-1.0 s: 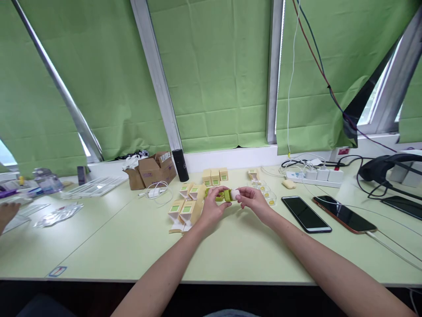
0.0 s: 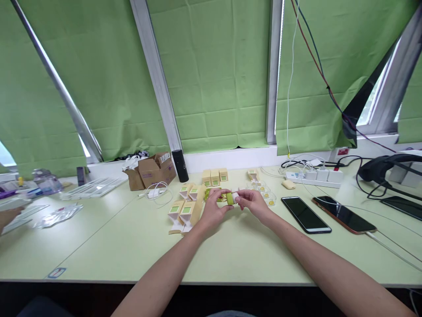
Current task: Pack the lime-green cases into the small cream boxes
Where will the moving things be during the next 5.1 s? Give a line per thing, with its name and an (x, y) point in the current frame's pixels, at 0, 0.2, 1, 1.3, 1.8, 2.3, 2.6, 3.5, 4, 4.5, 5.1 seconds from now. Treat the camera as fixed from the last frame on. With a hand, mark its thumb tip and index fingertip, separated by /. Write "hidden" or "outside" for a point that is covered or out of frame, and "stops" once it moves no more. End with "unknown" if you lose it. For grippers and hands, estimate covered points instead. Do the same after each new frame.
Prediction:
left hand: (232, 207)/(231, 193) (232, 206)/(231, 193) (232, 198)/(230, 185) (233, 199)/(231, 186) (229, 194)/(227, 184) (232, 197)/(232, 187) (232, 198)/(233, 188) (235, 196)/(231, 187) (234, 196)/(230, 187) (237, 200)/(233, 189) (236, 199)/(233, 190)

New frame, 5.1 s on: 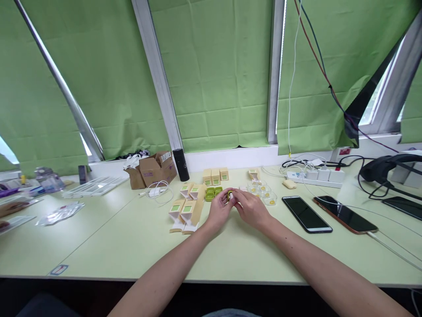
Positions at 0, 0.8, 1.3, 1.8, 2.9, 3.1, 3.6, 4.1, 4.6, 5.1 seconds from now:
lime-green earbud case: (229, 195) (228, 196) (232, 193) (233, 193) (234, 194) (234, 195) (234, 198) (232, 194) (229, 192) (221, 191)
white earbud case insert: (231, 197) (231, 197) (233, 195) (233, 194) hidden hidden hidden hidden hidden (224, 188)
clear plastic tray: (272, 202) (272, 202) (272, 202) (272, 202) (272, 202) (272, 202) (272, 202) (272, 202) (272, 202) (259, 203)
left hand: (237, 198)/(234, 189) (236, 198)/(234, 189) (235, 197)/(233, 188) (235, 197)/(232, 187) (228, 198)/(228, 190) (230, 202)/(232, 189) (233, 203)/(235, 192) (234, 200)/(232, 189) (232, 192)/(232, 196) (220, 186)/(224, 194)
right hand: (237, 200)/(230, 195) (236, 200)/(230, 196) (236, 201)/(232, 189) (238, 200)/(233, 191) (238, 189)/(237, 190) (238, 188)/(237, 192) (238, 189)/(237, 198) (239, 190)/(237, 198) (239, 191)/(237, 199) (252, 198)/(253, 199)

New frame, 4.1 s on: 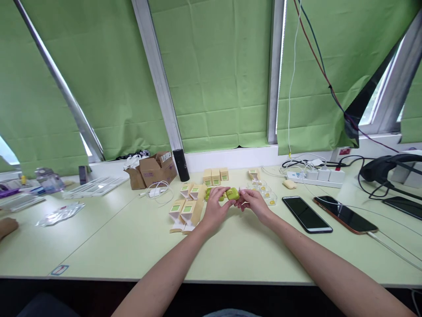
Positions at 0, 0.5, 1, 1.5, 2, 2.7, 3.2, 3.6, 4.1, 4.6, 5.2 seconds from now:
lime-green earbud case: (232, 194) (229, 192) (221, 192) (220, 192) (220, 193) (220, 193) (221, 192) (222, 193) (224, 190) (227, 190) (229, 191)
clear plastic tray: (272, 202) (272, 202) (261, 203) (249, 204) (238, 206) (239, 208) (235, 202) stops
left hand: (234, 200)/(232, 189) (233, 193)/(232, 196) (220, 186)/(224, 194) (217, 185)/(221, 192) (217, 185)/(221, 191) (217, 185)/(221, 192) (218, 185)/(222, 193) (218, 185)/(224, 194) (222, 187)/(227, 194) (227, 189)/(228, 196) (231, 192)/(230, 196)
right hand: (240, 190)/(237, 198) (239, 191)/(237, 199) (252, 198)/(253, 199) (267, 201)/(266, 197) (243, 205)/(241, 203) (243, 213)/(239, 202) (235, 207)/(232, 195) (237, 194)/(237, 194) (238, 194)/(238, 193) (237, 197)/(237, 192) (237, 198)/(236, 192)

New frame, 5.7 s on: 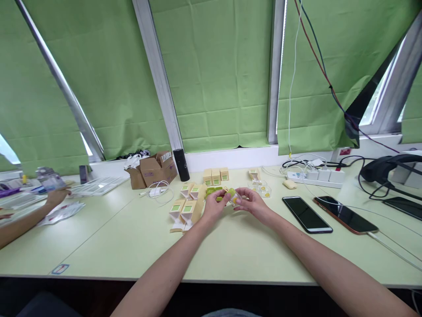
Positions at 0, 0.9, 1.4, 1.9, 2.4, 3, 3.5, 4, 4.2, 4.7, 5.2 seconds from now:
lime-green earbud case: (231, 193) (232, 195) (233, 194) (234, 193) (234, 191) (237, 190) (234, 194) (233, 195) (231, 195) (228, 194) (232, 202)
left hand: (233, 193)/(231, 195) (235, 197)/(231, 191) (233, 196)/(230, 189) (235, 199)/(232, 189) (235, 199)/(229, 186) (233, 198)/(230, 188) (235, 198)/(230, 187) (238, 203)/(232, 191) (235, 204)/(229, 190) (232, 201)/(228, 189) (235, 210)/(233, 197)
right hand: (236, 201)/(235, 193) (234, 204)/(235, 192) (235, 199)/(237, 188) (235, 196)/(237, 190) (241, 191)/(238, 187) (243, 190)/(240, 185) (240, 195)/(240, 185) (236, 202)/(238, 185) (239, 194)/(240, 186) (240, 198)/(240, 198) (243, 198)/(241, 200)

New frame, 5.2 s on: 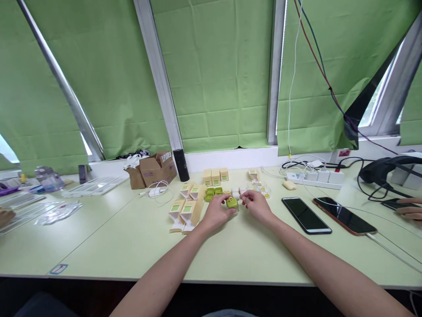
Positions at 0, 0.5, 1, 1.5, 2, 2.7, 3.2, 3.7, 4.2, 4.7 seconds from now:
small cream box: (253, 175) (253, 175) (253, 175) (251, 176) (251, 175) (224, 170) (213, 178) (219, 187) (227, 198) (228, 200)
left hand: (235, 211)/(233, 198) (236, 214)/(235, 201) (233, 204)/(232, 196) (223, 193)/(225, 193) (223, 194)/(225, 193) (217, 184)/(225, 186) (217, 184)/(219, 183) (226, 195)/(221, 186) (221, 198)/(227, 196) (224, 199)/(227, 195)
right hand: (243, 198)/(241, 200) (260, 178)/(255, 178) (250, 173)/(253, 181) (249, 174)/(252, 181) (250, 175)/(252, 182) (242, 194)/(235, 192) (241, 208)/(236, 210) (246, 189)/(241, 178) (244, 196)/(238, 185) (245, 197)/(237, 185)

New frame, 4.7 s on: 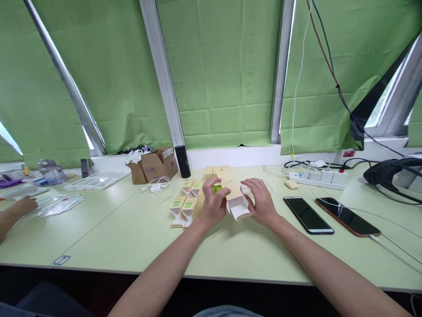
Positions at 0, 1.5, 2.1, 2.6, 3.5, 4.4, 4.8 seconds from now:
small cream box: (234, 196) (231, 189) (234, 189) (233, 189) (237, 187) (235, 185) (233, 186)
left hand: (226, 197)/(229, 192) (227, 186)/(222, 181) (234, 198)/(231, 184) (233, 194)/(231, 184) (236, 200)/(235, 182) (237, 199)/(231, 183) (234, 196)/(229, 184)
right hand: (247, 195)/(240, 183) (243, 195)/(236, 187) (242, 193)/(238, 184) (239, 198)/(237, 186) (242, 192)/(240, 183) (241, 192)/(238, 185) (240, 195)/(236, 186)

